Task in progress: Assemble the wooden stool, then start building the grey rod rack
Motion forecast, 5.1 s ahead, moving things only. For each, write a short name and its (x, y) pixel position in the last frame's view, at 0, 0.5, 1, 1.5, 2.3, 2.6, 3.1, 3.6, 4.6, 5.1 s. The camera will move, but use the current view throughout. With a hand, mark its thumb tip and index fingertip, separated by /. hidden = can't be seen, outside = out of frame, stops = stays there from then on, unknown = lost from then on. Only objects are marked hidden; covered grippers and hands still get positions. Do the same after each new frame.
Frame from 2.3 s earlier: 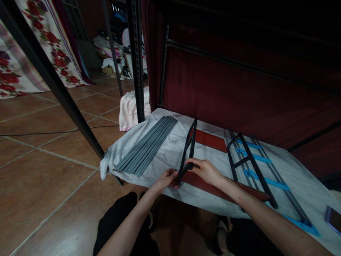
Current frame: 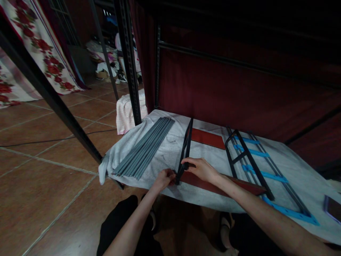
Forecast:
small metal screw: (162, 156) (162, 156) (162, 156) (162, 156) hidden hidden hidden (176, 164) (181, 165) (182, 163)
left hand: (176, 178)/(175, 177) (176, 178)/(175, 178) (175, 181)/(175, 178) (174, 181)/(175, 178) (162, 158)/(165, 156) (161, 159)/(163, 157) (161, 163)/(164, 163) (174, 164)/(173, 164) (180, 164)/(182, 167) (183, 164)/(182, 164)
right hand: (188, 168)/(181, 165) (188, 168)/(180, 165) (187, 168)/(180, 166) (187, 168)/(181, 167) (186, 170)/(178, 165) (186, 171)/(179, 161) (184, 175)/(180, 162) (183, 173)/(181, 162) (186, 174)/(186, 159) (188, 173)/(184, 163)

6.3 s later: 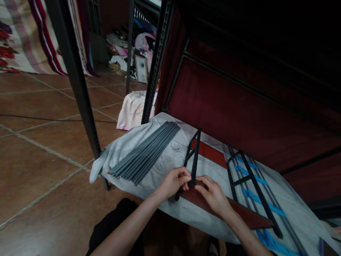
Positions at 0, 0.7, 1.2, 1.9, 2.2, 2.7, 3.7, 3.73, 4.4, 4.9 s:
wooden stool with black metal frame: (213, 181) (215, 181) (215, 180) (214, 180) (213, 181) (212, 181) (209, 179) (210, 179) (226, 181) (231, 187)
right hand: (197, 186)/(193, 184) (197, 185)/(197, 186) (198, 185)/(194, 183) (198, 184)/(192, 182) (198, 184)/(193, 182) (199, 185)/(194, 182) (199, 185)/(198, 181) (199, 185)/(197, 180) (199, 186)/(190, 176) (199, 187)/(191, 181)

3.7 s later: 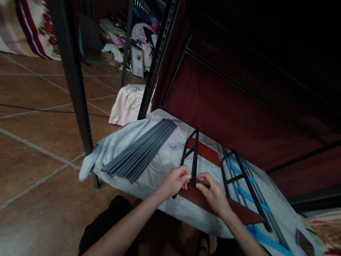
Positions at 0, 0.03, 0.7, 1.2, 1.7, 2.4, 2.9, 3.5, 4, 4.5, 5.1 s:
wooden stool with black metal frame: (208, 178) (208, 178) (224, 180) (228, 185) (232, 186) (232, 190) (235, 189) (234, 188) (232, 187) (232, 189) (230, 189)
small metal screw: (191, 179) (191, 179) (191, 176) (194, 178) (196, 179) (195, 182) (197, 183) (196, 181) (195, 180) (197, 182) (194, 184)
left hand: (191, 177)/(190, 180) (191, 177)/(190, 180) (194, 177)/(188, 177) (197, 179)/(191, 176) (198, 180)/(191, 177) (202, 181)/(194, 181) (203, 182)/(194, 181) (201, 179)/(193, 179) (199, 180)/(192, 177) (200, 181)/(193, 181) (195, 180)/(190, 180)
right hand: (197, 184)/(196, 180) (197, 184)/(196, 179) (198, 185)/(189, 175) (198, 185)/(190, 179) (199, 185)/(190, 178) (197, 187)/(190, 175) (197, 188)/(191, 175) (195, 188)/(191, 173) (194, 188)/(192, 171) stops

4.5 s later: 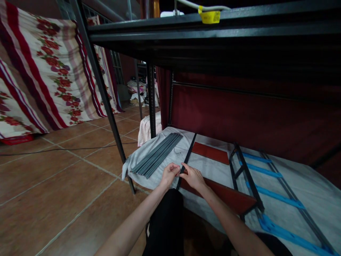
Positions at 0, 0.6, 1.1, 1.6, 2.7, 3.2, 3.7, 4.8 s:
right hand: (181, 174)/(182, 163) (182, 175)/(183, 162) (181, 175)/(183, 162) (183, 176)/(183, 162) (184, 173)/(183, 171) stops

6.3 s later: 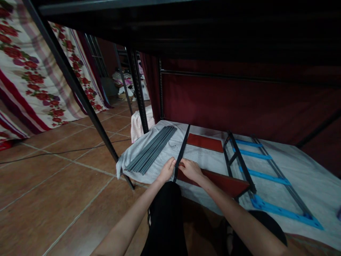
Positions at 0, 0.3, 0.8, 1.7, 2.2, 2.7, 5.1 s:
left hand: (176, 161)/(175, 167) (176, 158)/(175, 165) (176, 161)/(175, 166) (177, 177)/(179, 174) unknown
right hand: (180, 166)/(179, 163) (181, 166)/(178, 163) (181, 166)/(179, 164) (253, 202)/(247, 196) (242, 204)/(234, 195) (243, 201)/(236, 193) (240, 196)/(238, 196)

